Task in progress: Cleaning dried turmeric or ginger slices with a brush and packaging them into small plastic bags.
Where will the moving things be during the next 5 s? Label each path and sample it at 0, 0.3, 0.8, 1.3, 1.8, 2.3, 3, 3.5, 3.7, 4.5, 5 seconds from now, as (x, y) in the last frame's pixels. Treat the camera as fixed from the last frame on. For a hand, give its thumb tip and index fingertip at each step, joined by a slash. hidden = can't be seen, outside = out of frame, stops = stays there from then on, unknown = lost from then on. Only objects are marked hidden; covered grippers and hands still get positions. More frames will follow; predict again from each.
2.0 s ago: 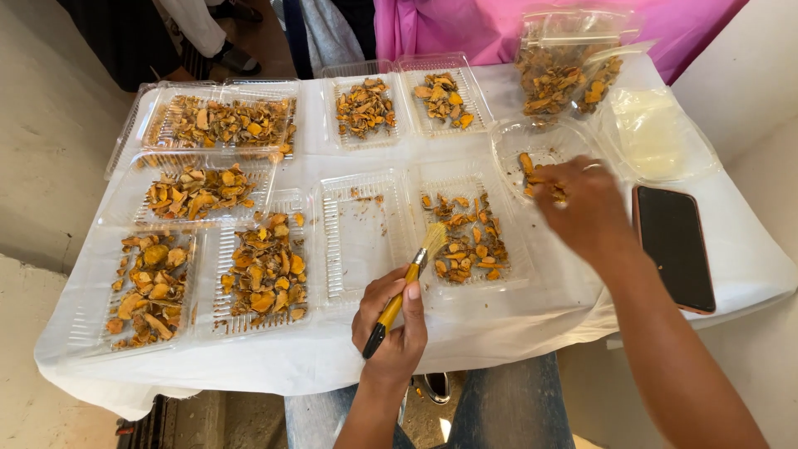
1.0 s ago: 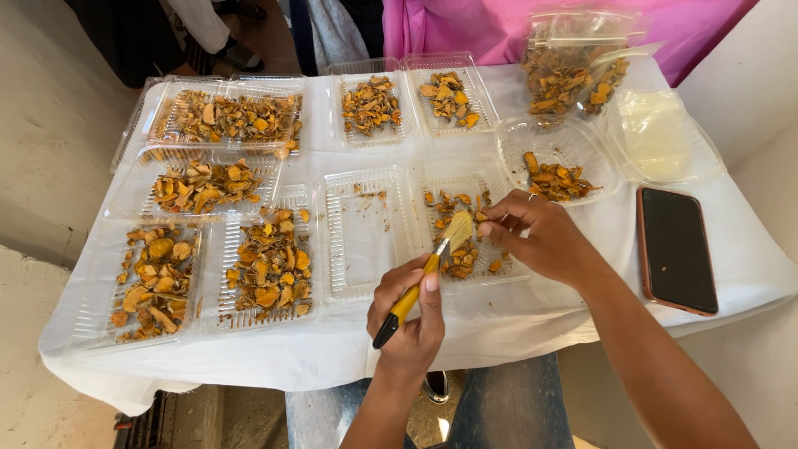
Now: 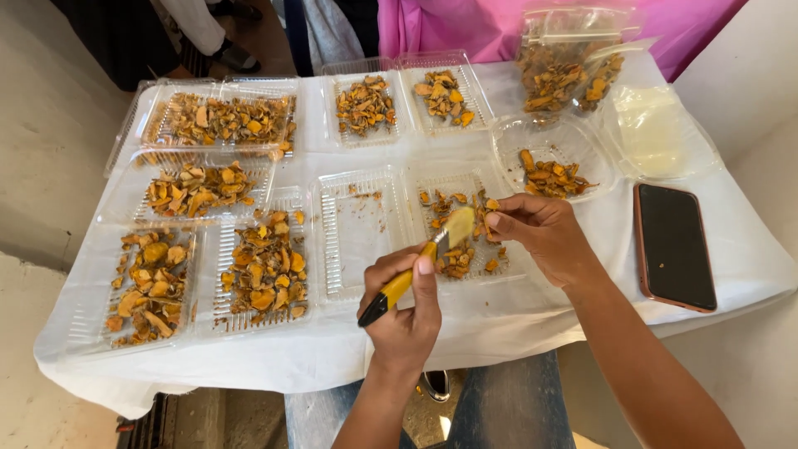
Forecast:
yellow-handled paintbrush: (418, 264) (426, 256) (414, 263) (394, 277) (389, 281) (385, 284) (397, 283) (421, 282) (430, 279) (403, 293) (425, 282)
dried turmeric slice: (491, 205) (488, 217) (516, 192) hidden hidden hidden hidden hidden hidden hidden hidden
dried turmeric slice: hidden hidden hidden hidden hidden hidden (454, 238) (473, 221) (480, 207) hidden hidden
left hand: (422, 262)/(417, 258) (431, 255)/(426, 252) (419, 259)/(414, 257) (402, 279)/(388, 273) (397, 286)/(381, 277) (391, 287)/(376, 280) (403, 287)/(389, 279) (428, 289)/(416, 279) (435, 283)/(425, 275) (413, 298)/(398, 292) (436, 288)/(421, 281)
right hand: (493, 220)/(490, 211) (490, 232)/(485, 225) (518, 202)/(516, 192) (550, 170)/(551, 161) (468, 245)/(462, 229) (456, 253)/(462, 251) (460, 237)/(463, 244) (478, 221)/(471, 215) (489, 218)/(483, 207) (458, 244)/(459, 247) (470, 221)/(465, 218)

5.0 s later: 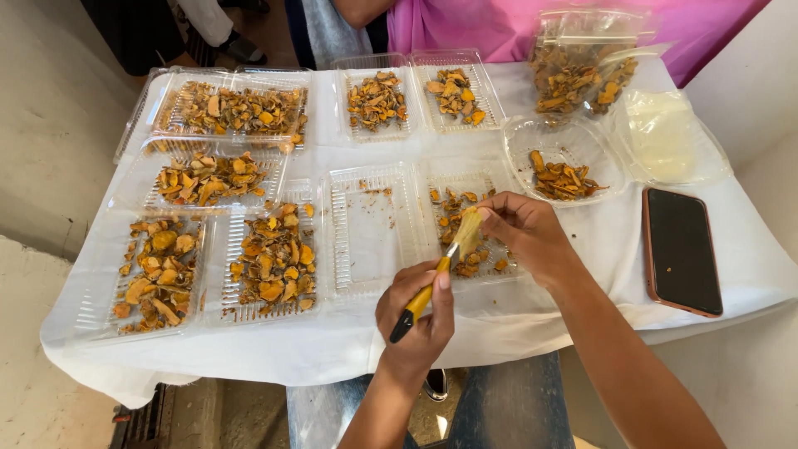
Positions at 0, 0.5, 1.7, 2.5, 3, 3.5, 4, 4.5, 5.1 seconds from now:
yellow-handled paintbrush: (436, 274) (416, 277) (403, 292) (449, 266) (429, 275) (425, 286) (427, 288) (445, 260) (441, 269)
dried turmeric slice: (478, 213) (580, 162) hidden hidden hidden hidden hidden hidden hidden
dried turmeric slice: hidden hidden hidden (498, 205) (587, 164) hidden hidden hidden hidden
left hand: (447, 281)/(432, 273) (426, 280)/(411, 274) (409, 297)/(393, 294) (454, 271)/(448, 266) (440, 280)/(426, 274) (434, 292)/(418, 286) (438, 292)/(424, 287) (449, 262)/(439, 255) (453, 276)/(437, 267)
right hand: (480, 216)/(474, 213) (587, 160)/(588, 163) (462, 243)/(462, 239) (503, 210)/(496, 203) (592, 164)/(593, 159) (475, 246)/(487, 235) (477, 248)/(476, 248) (498, 215)/(490, 211) (495, 214)/(495, 213)

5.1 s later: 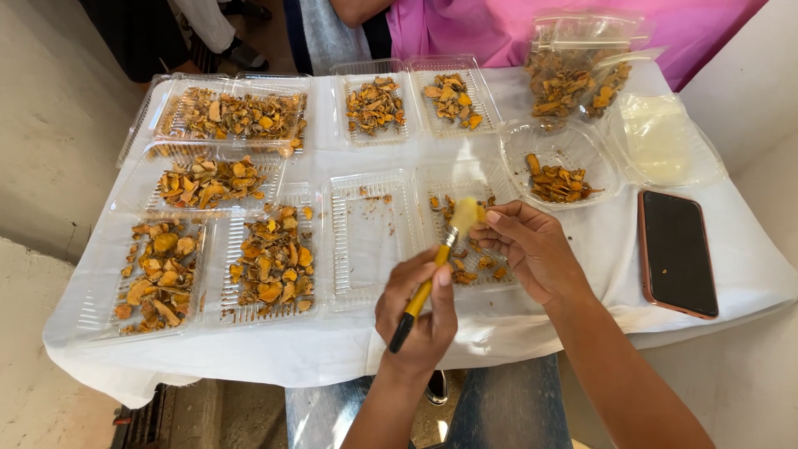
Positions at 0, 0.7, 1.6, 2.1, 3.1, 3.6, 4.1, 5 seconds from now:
yellow-handled paintbrush: (435, 271) (426, 279) (414, 287) (418, 288) (436, 268) (444, 267) (414, 229) (403, 250)
dried turmeric slice: (481, 215) (566, 156) hidden hidden hidden hidden hidden hidden
dried turmeric slice: hidden hidden hidden hidden (487, 217) (488, 218) (494, 234) (555, 179)
left hand: (448, 278)/(432, 269) (439, 285)/(425, 277) (428, 295)/(415, 292) (429, 298)/(417, 293) (441, 276)/(431, 264) (451, 273)/(440, 263) (414, 224)/(415, 220) (407, 246)/(403, 244)
right hand: (490, 218)/(490, 217) (568, 168)/(575, 167) (471, 238)/(440, 222) (468, 265)/(461, 238) (489, 235)/(488, 217) (494, 232)/(492, 210) (489, 262)/(472, 256) (565, 176)/(558, 164)

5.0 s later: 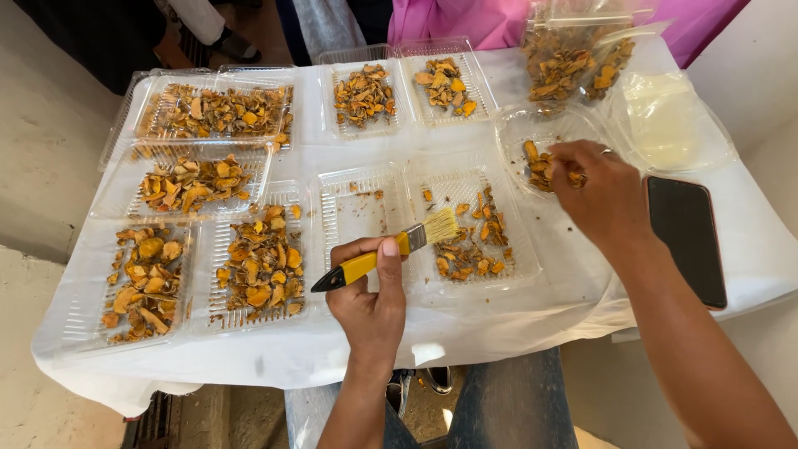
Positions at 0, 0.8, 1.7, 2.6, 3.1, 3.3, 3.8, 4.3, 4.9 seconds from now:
yellow-handled paintbrush: (387, 251) (374, 262) (427, 261) (405, 275) (390, 276) (386, 282) (434, 272) (416, 268) (406, 251)
dried turmeric slice: hidden hidden (485, 211) (557, 160) hidden hidden hidden hidden hidden
dried turmeric slice: hidden hidden hidden hidden hidden hidden (485, 207) (485, 205) (496, 222)
left hand: (390, 247)/(387, 244) (373, 258)/(370, 253) (431, 259)/(422, 256) (413, 279)/(401, 269) (395, 281)/(381, 273) (392, 286)/(378, 278) (443, 278)/(432, 275) (422, 268)/(415, 263) (412, 247)/(406, 239)
right hand: (560, 164)/(552, 151) (459, 255)/(458, 223) (493, 212)/(485, 208) (558, 161)/(562, 159) (497, 228)/(474, 206) (491, 234)/(483, 232) (485, 210)/(480, 204) (492, 209)/(492, 205) (505, 219)/(502, 225)

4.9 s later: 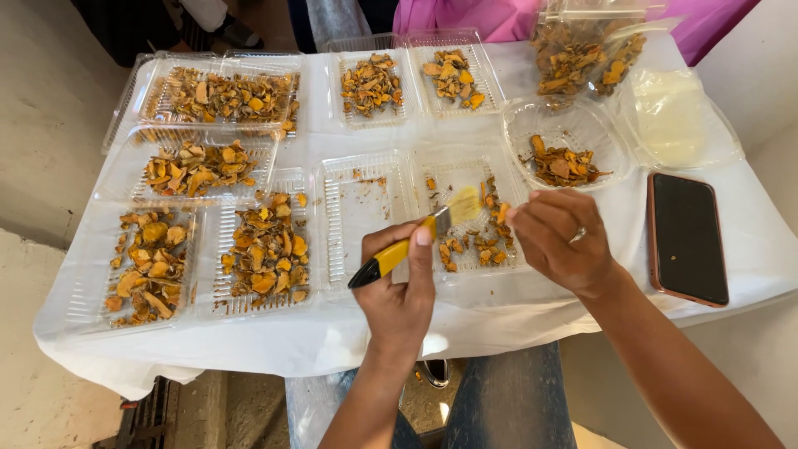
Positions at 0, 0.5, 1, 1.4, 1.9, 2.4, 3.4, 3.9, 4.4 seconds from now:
yellow-handled paintbrush: (415, 239) (400, 264) (404, 268) (448, 269) (443, 270) (405, 270) (438, 271) (453, 274) (456, 278)
dried turmeric slice: hidden hidden (469, 205) (486, 194) (504, 187) hidden hidden hidden hidden
left hand: (421, 236)/(416, 227) (408, 267)/(392, 261) (410, 276)/(395, 263) (461, 281)/(450, 269) (456, 278)/(449, 266) (416, 277)/(403, 265) (446, 281)/(434, 271) (464, 289)/(453, 277) (467, 287)/(456, 284)
right hand: (513, 211)/(510, 217) (517, 192)/(520, 183) (479, 210)/(476, 206) (489, 202)/(487, 197) (509, 195)/(509, 190) (524, 195)/(519, 181) (489, 217)/(485, 209) (498, 201)/(494, 198) (501, 198)/(498, 198)

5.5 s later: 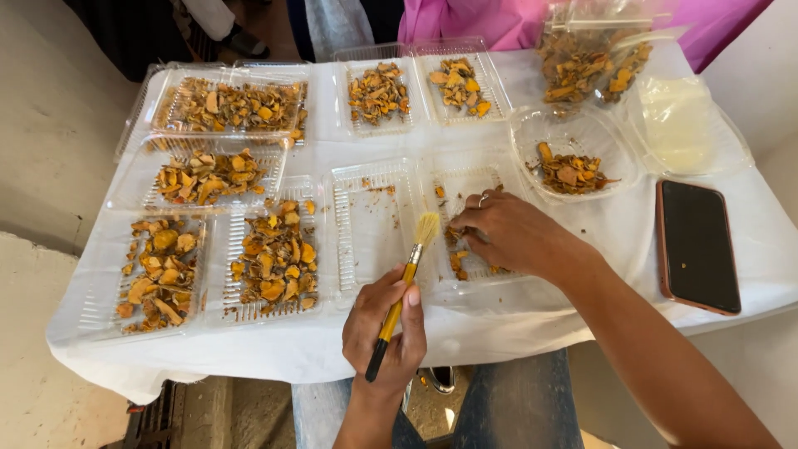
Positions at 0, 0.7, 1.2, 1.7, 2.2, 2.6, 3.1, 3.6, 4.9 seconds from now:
yellow-handled paintbrush: (404, 291) (441, 264) (432, 275) (460, 263) (469, 271) (450, 250) (468, 254) (426, 284) (392, 299)
dried turmeric slice: hidden (487, 204) (489, 202) (490, 201) (480, 208) (507, 197) (502, 189) (579, 142) hidden
left hand: (416, 294)/(402, 286) (448, 276)/(438, 264) (437, 292)/(426, 276) (470, 276)/(464, 267) (483, 277)/(477, 266) (459, 261)/(450, 248) (473, 259)/(468, 250) (435, 292)/(425, 282) (397, 303)/(383, 296)
right hand: (464, 238)/(450, 229) (494, 213)/(486, 198) (498, 206)/(494, 197) (496, 208)/(496, 195) (488, 209)/(497, 205) (504, 199)/(511, 190) (511, 196)/(523, 189) (584, 153)/(592, 144) (465, 256)/(461, 261)

